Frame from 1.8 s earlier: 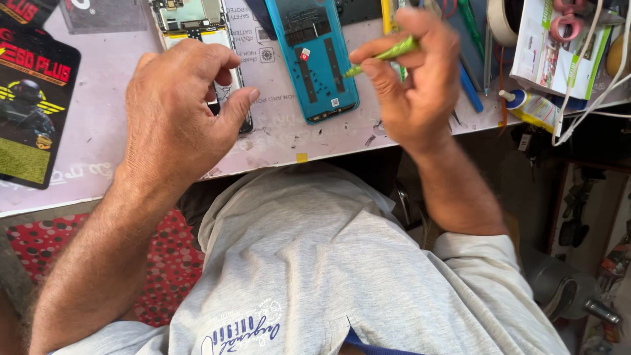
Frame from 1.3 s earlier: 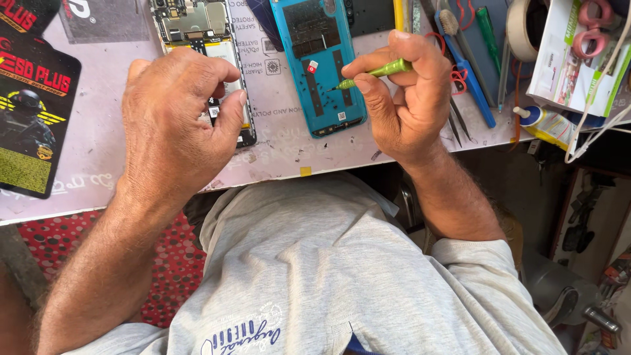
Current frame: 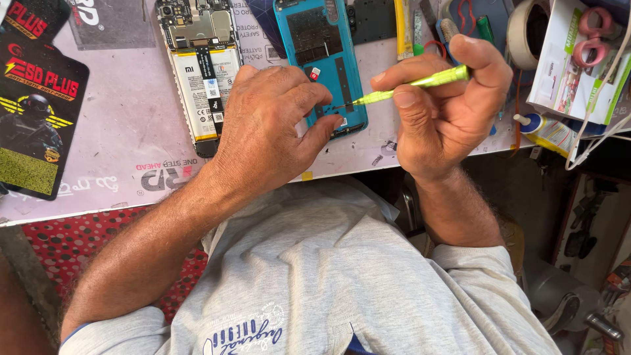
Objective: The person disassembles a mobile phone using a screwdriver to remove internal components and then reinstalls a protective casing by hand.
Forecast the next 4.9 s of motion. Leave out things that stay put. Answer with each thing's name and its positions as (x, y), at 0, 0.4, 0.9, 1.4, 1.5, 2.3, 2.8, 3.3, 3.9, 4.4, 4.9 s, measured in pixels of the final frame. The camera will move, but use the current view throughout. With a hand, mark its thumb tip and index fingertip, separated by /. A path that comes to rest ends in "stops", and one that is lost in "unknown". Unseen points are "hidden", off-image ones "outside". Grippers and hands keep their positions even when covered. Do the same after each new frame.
lime green precision screwdriver: (406, 88) (413, 104) (400, 106) (399, 111) (401, 112) (386, 112) (314, 137) (255, 156) (247, 155) (247, 156) (212, 158)
left hand: (338, 126)/(325, 105) (328, 130)/(322, 125) (322, 127)/(314, 127) (319, 125)/(310, 127) (317, 124)/(308, 127) (315, 121)/(303, 125) (219, 137)/(214, 124) (222, 146)/(217, 132) stops
right hand: (405, 91)/(460, 45) (410, 104)/(474, 54) (396, 112)/(457, 66) (394, 116)/(455, 72) (396, 117)/(457, 73) (375, 120)/(439, 78) (312, 140)/(331, 99) (252, 162)/(241, 134) (249, 159)/(226, 133) (244, 160)/(230, 135) (229, 171)/(203, 150)

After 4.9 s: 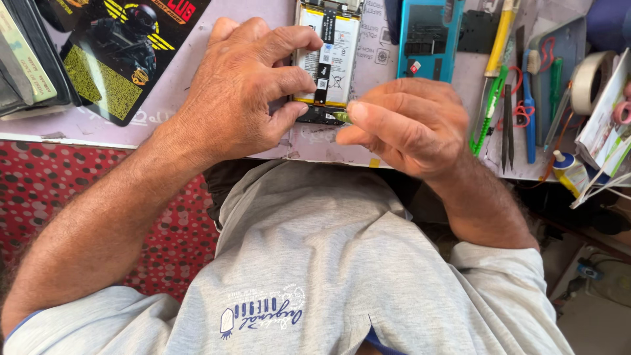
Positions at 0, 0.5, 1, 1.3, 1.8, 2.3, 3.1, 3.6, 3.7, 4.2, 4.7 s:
lime green precision screwdriver: (342, 116) (346, 111) hidden hidden hidden hidden hidden (501, 85) (493, 84) (494, 72) (503, 52)
left hand: (302, 111)/(305, 99) (300, 106)/(302, 92) (300, 106)/(303, 90) (298, 107)/(305, 88) (298, 107)/(304, 88) (299, 107)/(304, 88) (296, 106)/(306, 83) (288, 106)/(300, 82) (286, 107)/(299, 82) (321, 88)/(325, 60) (417, 83)/(416, 64)
right hand: (340, 135)/(354, 105) (353, 123)/(349, 99) (342, 135)/(344, 110) (343, 143)/(344, 114) (340, 130)/(342, 106) (345, 114)/(337, 105) (343, 123)/(341, 109) (469, 85)/(521, 52) (464, 83)/(512, 53) (475, 71)/(528, 36) (528, 43)/(572, 8)

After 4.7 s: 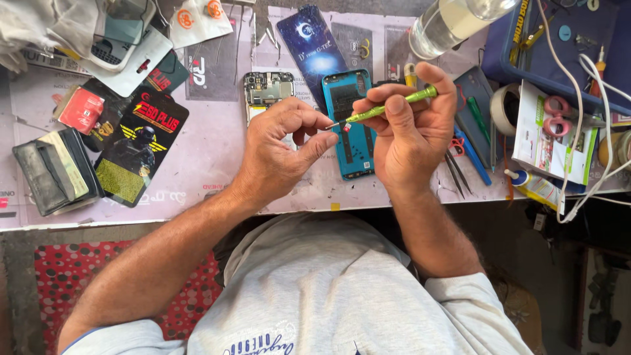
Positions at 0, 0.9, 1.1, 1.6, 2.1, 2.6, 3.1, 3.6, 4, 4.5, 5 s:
lime green precision screwdriver: (386, 106) (373, 110) (369, 113) (330, 138) (294, 162) (293, 163) (291, 164) hidden hidden hidden hidden
left hand: (334, 140)/(329, 128) (319, 130)/(306, 129) (316, 127)/(303, 129) (276, 156)/(273, 133) (263, 171)/(267, 146) (265, 170)/(264, 146) (266, 172)/(265, 147) (262, 178)/(265, 147) stops
right hand: (397, 98)/(420, 70) (372, 110)/(404, 71) (366, 116)/(397, 79) (328, 141)/(344, 111) (288, 170)/(286, 144) (286, 169)/(283, 145) (284, 171)/(283, 148) (279, 182)/(262, 172) (281, 175)/(260, 167) (279, 184)/(265, 167) (277, 183)/(262, 166)

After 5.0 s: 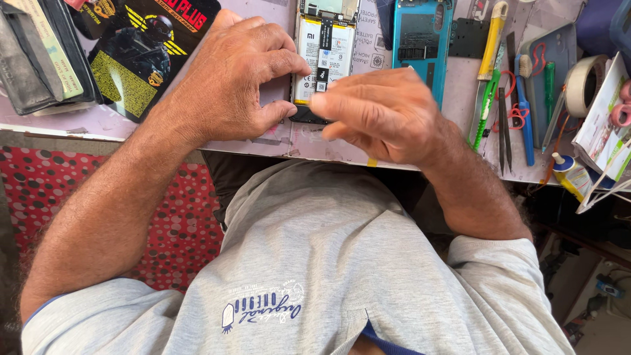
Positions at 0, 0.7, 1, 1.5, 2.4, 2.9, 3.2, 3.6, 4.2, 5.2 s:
lime green precision screwdriver: hidden hidden hidden hidden (465, 81) (472, 77) (452, 75) (469, 83) (461, 84) (351, 115)
left hand: (292, 114)/(304, 75) (289, 114)/(302, 72) (289, 114)/(302, 74) (289, 111)/(303, 73) (284, 109)/(298, 70) (368, 120)/(372, 100) (371, 119)/(369, 97) (365, 103)/(359, 96) (371, 98)/(356, 92) (304, 100)/(310, 73)
right hand: (326, 126)/(318, 100) (325, 117)/(317, 100) (326, 114)/(320, 93) (325, 117)/(314, 102) (440, 81)/(482, 45) (467, 74)/(511, 27) (445, 77)/(494, 20) (450, 90)/(519, 28) (445, 91)/(521, 32) (336, 126)/(351, 88)

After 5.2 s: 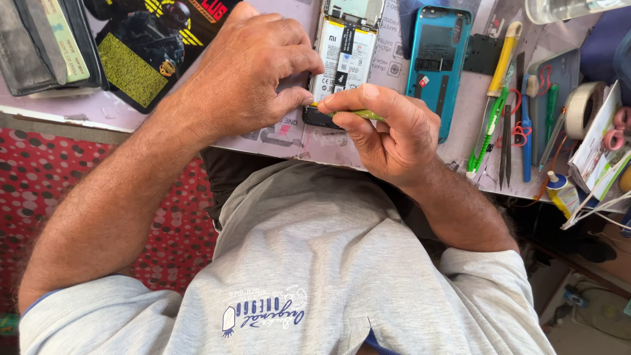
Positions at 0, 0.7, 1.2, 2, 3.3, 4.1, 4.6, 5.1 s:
lime green precision screwdriver: (361, 114) (349, 111) (354, 114) (347, 118) (333, 113) (325, 114) (321, 114) hidden
left hand: (308, 97)/(316, 70) (309, 98)/(316, 71) (306, 106)/(312, 77) (299, 111)/(311, 78) (294, 111)/(313, 76) (298, 110)/(311, 88) (300, 113)/(306, 92) (304, 110)/(312, 93)
right hand: (343, 125)/(365, 87) (334, 120)/(353, 86) (334, 122)/(355, 85) (324, 124)/(346, 91) (314, 121)/(338, 82) (309, 134)/(316, 102) (317, 130)/(320, 91) (318, 130)/(319, 104)

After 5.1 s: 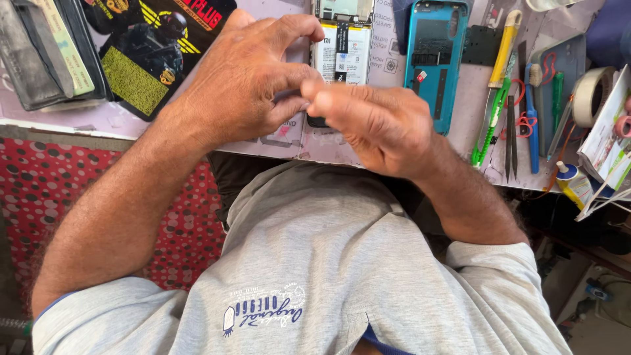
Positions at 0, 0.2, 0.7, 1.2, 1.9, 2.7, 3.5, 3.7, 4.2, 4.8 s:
lime green precision screwdriver: hidden hidden hidden (458, 86) (481, 91) (459, 68) (474, 85) (475, 87) (468, 86) (414, 115)
left hand: (310, 106)/(318, 88) (308, 107)/(317, 87) (306, 104)/(315, 85) (292, 112)/(310, 85) (296, 87)/(309, 64) (387, 104)/(389, 96) (370, 85)/(354, 97) (368, 84)/(352, 96) (366, 83)/(348, 95) (313, 103)/(313, 71)
right hand: (324, 125)/(325, 98) (326, 125)/(323, 96) (326, 120)/(322, 97) (427, 90)/(461, 54) (461, 86)/(501, 54) (483, 52)/(507, 9) (470, 85)/(542, 34) (469, 86)/(543, 38) (458, 88)/(530, 37) (405, 117)/(452, 78)

